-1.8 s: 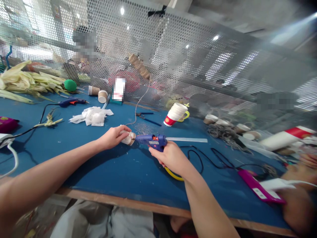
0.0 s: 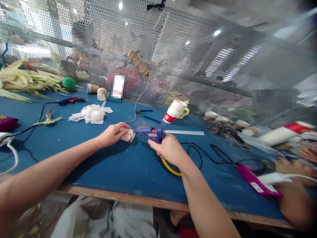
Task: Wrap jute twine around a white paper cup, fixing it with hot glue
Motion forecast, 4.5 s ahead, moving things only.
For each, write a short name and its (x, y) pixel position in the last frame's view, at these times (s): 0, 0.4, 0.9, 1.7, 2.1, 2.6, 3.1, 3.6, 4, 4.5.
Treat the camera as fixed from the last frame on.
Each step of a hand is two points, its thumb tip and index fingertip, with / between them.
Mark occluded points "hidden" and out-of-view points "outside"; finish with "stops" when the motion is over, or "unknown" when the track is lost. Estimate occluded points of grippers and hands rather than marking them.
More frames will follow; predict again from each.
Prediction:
white paper cup with twine-wrapped base: (128, 135) (128, 135) (128, 135) (134, 139) (135, 139) (135, 140) (137, 140) (137, 140) (137, 141) (134, 132)
blue hot glue gun: (154, 133) (152, 131) (160, 121) (161, 125) stops
left hand: (127, 131)/(129, 129) (127, 131)/(129, 130) (127, 131)/(129, 130) (133, 139)/(137, 137) (133, 136)/(137, 131) (134, 137)/(138, 132) (134, 137)/(138, 133) (133, 138)/(138, 134) (134, 139)/(139, 134) (131, 133)/(135, 126)
right hand: (150, 141)/(155, 148) (149, 138)/(152, 145) (153, 126)/(156, 128) (136, 120)/(132, 132) (142, 122)/(142, 125) (142, 123)/(143, 126) (140, 125)/(140, 129) (138, 128)/(139, 131) (137, 129)/(138, 132) (145, 124)/(145, 132)

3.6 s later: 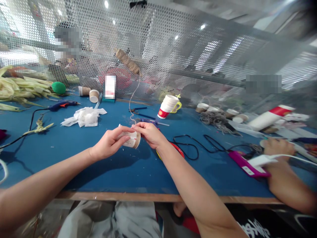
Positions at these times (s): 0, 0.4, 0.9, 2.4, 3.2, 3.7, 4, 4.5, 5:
white paper cup with twine-wrapped base: (131, 138) (131, 139) (128, 130) (126, 130) (127, 136) (124, 137) (123, 137) (121, 135) (121, 134)
blue hot glue gun: (152, 122) (152, 122) (152, 122) (152, 122) (152, 122) (151, 116) (143, 128) (137, 135) (137, 138)
jute twine strand: (130, 101) (129, 101) (130, 100) (128, 100) (124, 102) stops
left hand: (128, 137)/(132, 132) (128, 138)/(133, 133) (125, 132)/(128, 125) (125, 130)/(128, 123) (126, 131)/(129, 132) (124, 131)/(126, 132) (122, 129)/(124, 130) (120, 128)/(121, 128) (120, 127)/(122, 127)
right hand: (131, 126)/(133, 129) (130, 128)/(133, 130) (137, 122)/(138, 130) (138, 125)/(136, 127) (156, 121)/(155, 123) (153, 124)/(154, 122) (146, 134)/(145, 134) (140, 138)/(146, 145) (142, 141)/(147, 149)

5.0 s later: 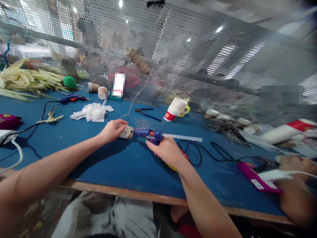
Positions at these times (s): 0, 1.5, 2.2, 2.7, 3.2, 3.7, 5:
blue hot glue gun: (151, 135) (153, 133) (152, 135) (151, 135) (150, 136) (152, 133) (153, 129)

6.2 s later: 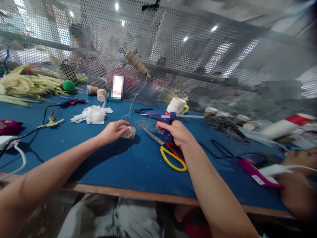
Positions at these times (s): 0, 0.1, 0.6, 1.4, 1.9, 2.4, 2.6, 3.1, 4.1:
white paper cup with twine-wrapped base: (128, 132) (129, 131) (135, 135) (136, 139) stops
blue hot glue gun: (163, 118) (160, 117) (150, 123) hidden hidden hidden hidden hidden (157, 124)
jute twine strand: (133, 101) (133, 101) (133, 101) (147, 107) (145, 106) stops
left hand: (128, 128)/(130, 126) (128, 128)/(130, 126) (133, 137)/(139, 132) (137, 135)/(140, 129) (138, 138)/(141, 132) stops
right hand: (156, 123)/(158, 127) (156, 120)/(158, 125) (148, 120)/(151, 126) (147, 119)/(147, 122) (144, 121)/(145, 125) (147, 119)/(147, 123) (146, 121)/(147, 124) (142, 125)/(143, 129) (139, 127)/(141, 131)

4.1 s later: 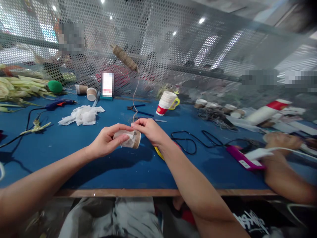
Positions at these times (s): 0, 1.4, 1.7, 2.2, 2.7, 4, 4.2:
white paper cup with twine-wrapped base: (130, 138) (123, 129) (125, 129) (125, 132) (128, 137) (120, 133) (120, 133)
blue hot glue gun: (154, 120) (154, 120) (154, 120) (154, 120) (154, 120) (145, 126) (144, 126)
jute twine strand: (133, 100) (127, 101) (128, 99) (128, 99) (126, 100) (123, 100) (123, 100)
left hand: (128, 136)/(132, 131) (124, 126)/(125, 122) (124, 128)/(127, 123) (126, 127)/(129, 122) (129, 134)/(133, 128) (121, 126)/(121, 126) (121, 126)/(121, 126)
right hand: (130, 125)/(133, 129) (129, 133)/(134, 132) (133, 123)/(135, 128) (132, 128)/(135, 131) (136, 118)/(125, 127) (141, 134)/(144, 137) (139, 134)/(144, 140)

